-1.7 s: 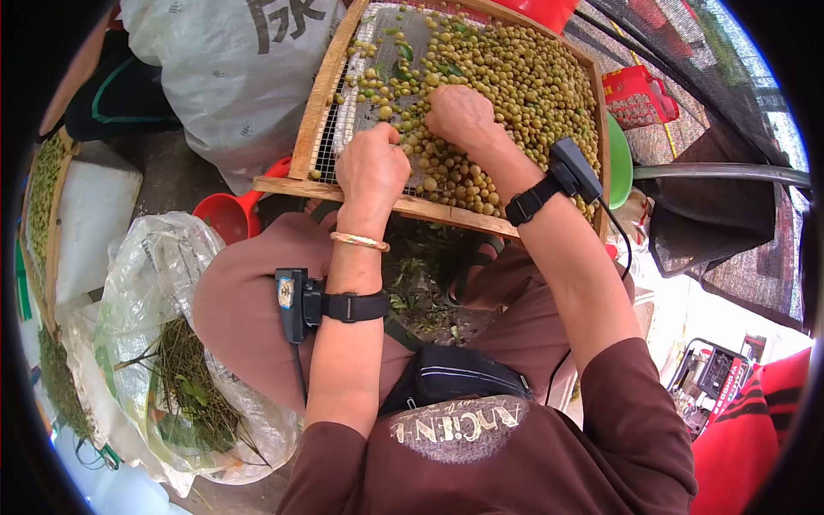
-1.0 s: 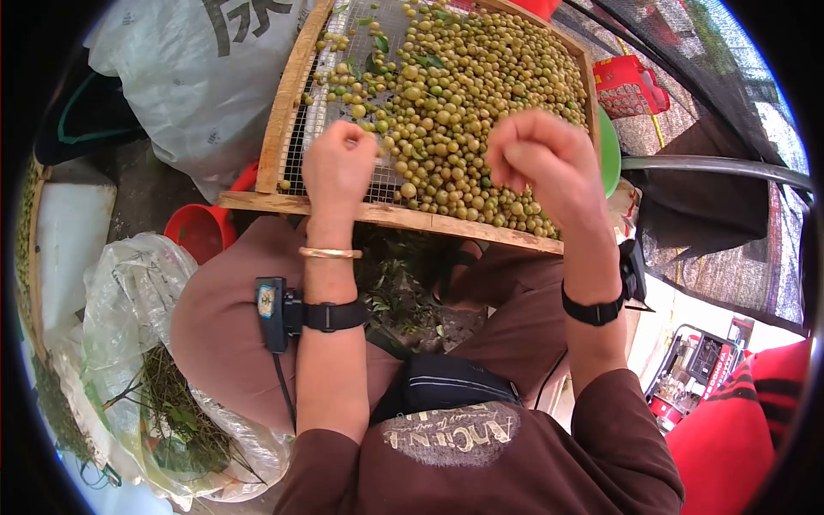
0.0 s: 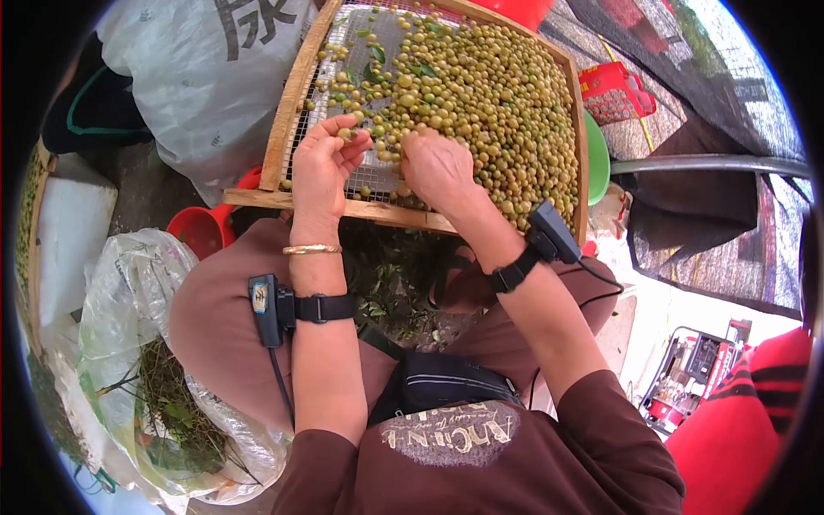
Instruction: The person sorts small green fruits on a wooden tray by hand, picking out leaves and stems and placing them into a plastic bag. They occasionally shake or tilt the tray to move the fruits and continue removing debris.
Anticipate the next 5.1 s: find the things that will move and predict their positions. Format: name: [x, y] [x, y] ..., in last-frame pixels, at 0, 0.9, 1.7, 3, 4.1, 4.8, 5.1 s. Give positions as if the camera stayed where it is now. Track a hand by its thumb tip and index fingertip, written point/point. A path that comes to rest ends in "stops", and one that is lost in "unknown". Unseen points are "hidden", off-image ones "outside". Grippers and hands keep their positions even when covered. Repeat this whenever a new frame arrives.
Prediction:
small bunch of green leaves: [424, 71] [424, 71] [424, 71] [424, 71] [424, 71] [424, 64] [417, 125]
left hand: [336, 137]/[349, 119] [327, 135]/[329, 119] [321, 124]/[350, 118] [371, 138]/[377, 103] [362, 135]/[361, 121] [382, 124]/[377, 117] [428, 139]/[427, 129]
right hand: [406, 158]/[417, 155] [451, 130]/[447, 136] [373, 133]/[373, 127] [464, 304]/[458, 286] [440, 128]/[427, 125] [429, 64]/[435, 71] [426, 124]/[428, 139]

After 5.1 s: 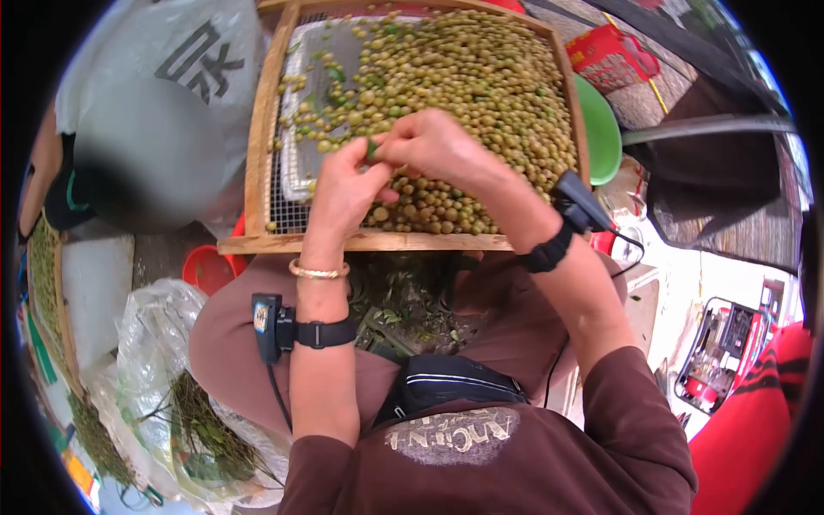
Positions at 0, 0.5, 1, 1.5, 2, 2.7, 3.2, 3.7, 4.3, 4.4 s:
small bunch of green leaves: [372, 151] [349, 177] [326, 206] [245, 173] [177, 176] [162, 188] [153, 196] hidden hidden hidden
left hand: [383, 165]/[385, 152] [361, 163]/[366, 157] [348, 205]/[346, 188] [264, 170]/[279, 153] [161, 168]/[177, 151] [116, 268]/[138, 228] [133, 190]/[164, 159] [126, 234]/[155, 189] [153, 185]/[191, 159] [159, 178]/[198, 154]
right hand: [377, 151]/[387, 163] [650, 108]/[653, 99] [402, 261]/[403, 251] [429, 159]/[432, 157] [455, 138]/[451, 143] [430, 295]/[429, 287] [391, 194]/[381, 194] [395, 247]/[396, 244] [378, 235]/[375, 231] [380, 236]/[377, 233]

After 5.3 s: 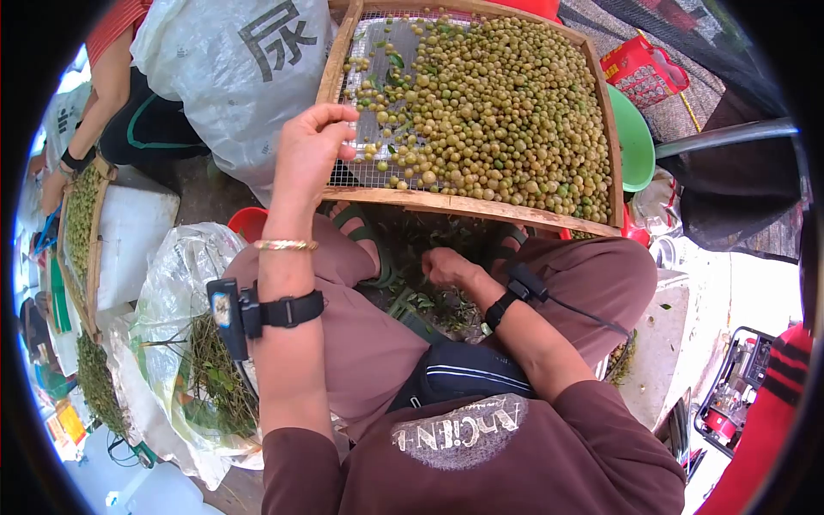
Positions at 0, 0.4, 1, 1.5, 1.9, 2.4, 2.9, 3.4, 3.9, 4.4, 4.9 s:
small bunch of green leaves: hidden hidden hidden [357, 138] [341, 132] [320, 124] [299, 117] [292, 116] [262, 75] [299, 73] [373, 41]
left hand: [346, 124]/[355, 114] [384, 150]/[391, 142] [380, 133]/[380, 136] [353, 115]/[354, 115] [352, 128]/[353, 116] [368, 112]/[379, 117] [282, 103]/[297, 97] [274, 96]/[287, 88] [251, 46]/[271, 39] [294, 42]/[310, 44] [383, 17]/[384, 26]
right hand: [427, 275]/[427, 273] [436, 275]/[436, 265] [443, 119]/[441, 110] [409, 120]/[407, 117] [407, 125]/[407, 123] [380, 121]/[381, 101] [362, 102]/[360, 105] [424, 127]/[436, 126] [391, 77]/[395, 76] [370, 43]/[372, 53] [612, 35]/[606, 46]

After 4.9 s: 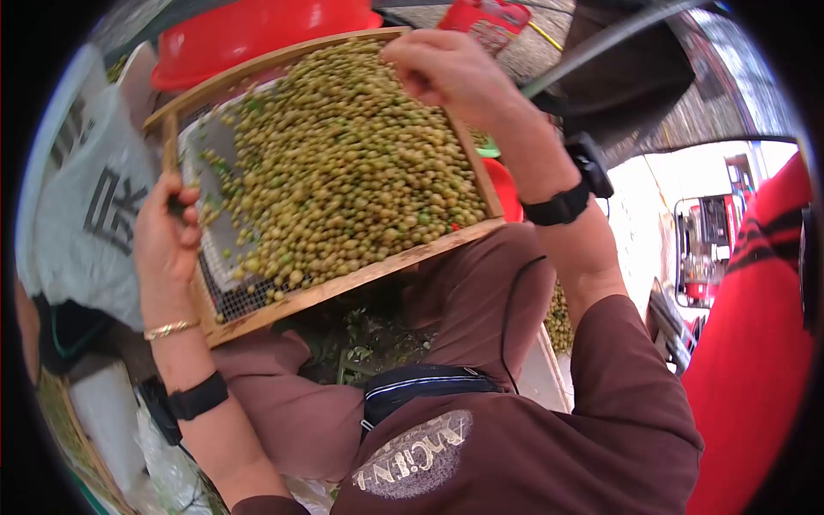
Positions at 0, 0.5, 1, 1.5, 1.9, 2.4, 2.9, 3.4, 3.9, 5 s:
small bunch of green leaves: [175, 206] [144, 207] [121, 252] [109, 266] [118, 252] [116, 255] [134, 273] [129, 270] [137, 257] [128, 273]
left hand: [171, 176]/[176, 184] [131, 182]/[140, 189] [102, 228]/[118, 220] [90, 241]/[104, 232] [98, 228]/[114, 220] [97, 228]/[112, 219] [118, 244]/[132, 240] [113, 241]/[129, 242] [124, 226]/[140, 228] [113, 248]/[127, 248]
right hand: [390, 53]/[390, 68] [531, 149]/[525, 146] [256, 232]/[262, 228] [255, 224]/[264, 219] [263, 209]/[263, 210] [251, 242]/[257, 239] [258, 102]/[251, 105] [262, 87]/[262, 88] [230, 97]/[233, 96] [221, 91]/[212, 98]

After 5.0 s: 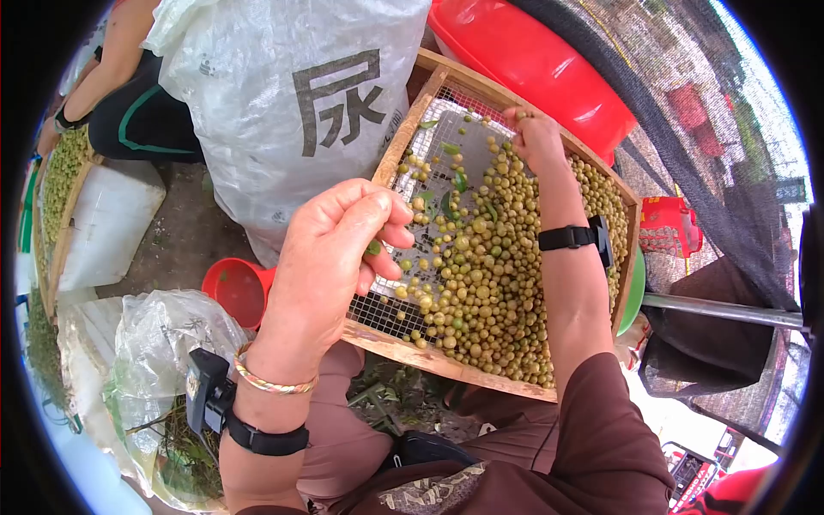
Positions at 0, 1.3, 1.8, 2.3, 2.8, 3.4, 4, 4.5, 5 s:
small bunch of green leaves: [373, 247] hidden hidden hidden hidden hidden [406, 244] [382, 255] [410, 244]
left hand: [379, 192]/[398, 217] [440, 213]/[451, 239] [393, 217]/[411, 232] [436, 211]/[445, 228] [422, 203]/[438, 228] unknown
right hand: [518, 121]/[506, 115] [483, 101]/[486, 103] [466, 85]/[467, 89] [483, 113]/[476, 121] [434, 118]/[435, 116] [466, 141]/[466, 139] [464, 175]/[474, 179] [553, 165]/[549, 162] [561, 190]/[571, 187]

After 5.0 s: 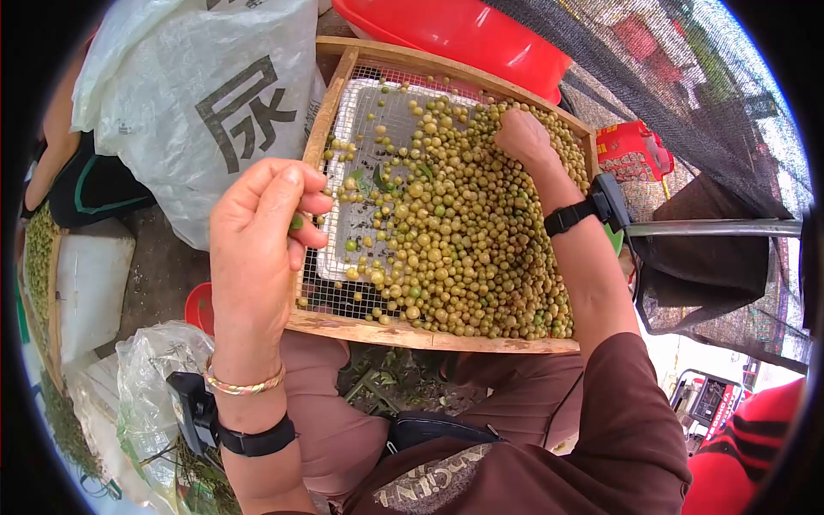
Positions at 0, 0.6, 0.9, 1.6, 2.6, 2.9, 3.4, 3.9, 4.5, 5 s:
small bunch of green leaves: [296, 221] [267, 230] [263, 235] [253, 248] hidden hidden hidden hidden hidden hidden
curved dark green leaf: [380, 178] [380, 178] [380, 178] [380, 178] [380, 178] [359, 176] [384, 173] [415, 171] [371, 161] [385, 196]
left hand: [289, 167]/[314, 179] [258, 173]/[287, 183] unknown
right hand: [496, 134]/[507, 129] [478, 129]/[483, 131] [417, 172]/[432, 165] [425, 127]/[421, 132] [376, 168]/[381, 160] [358, 186]/[357, 178] [361, 186]/[364, 178] [393, 166]/[397, 165] [358, 178]/[368, 180] [383, 210]/[380, 198]

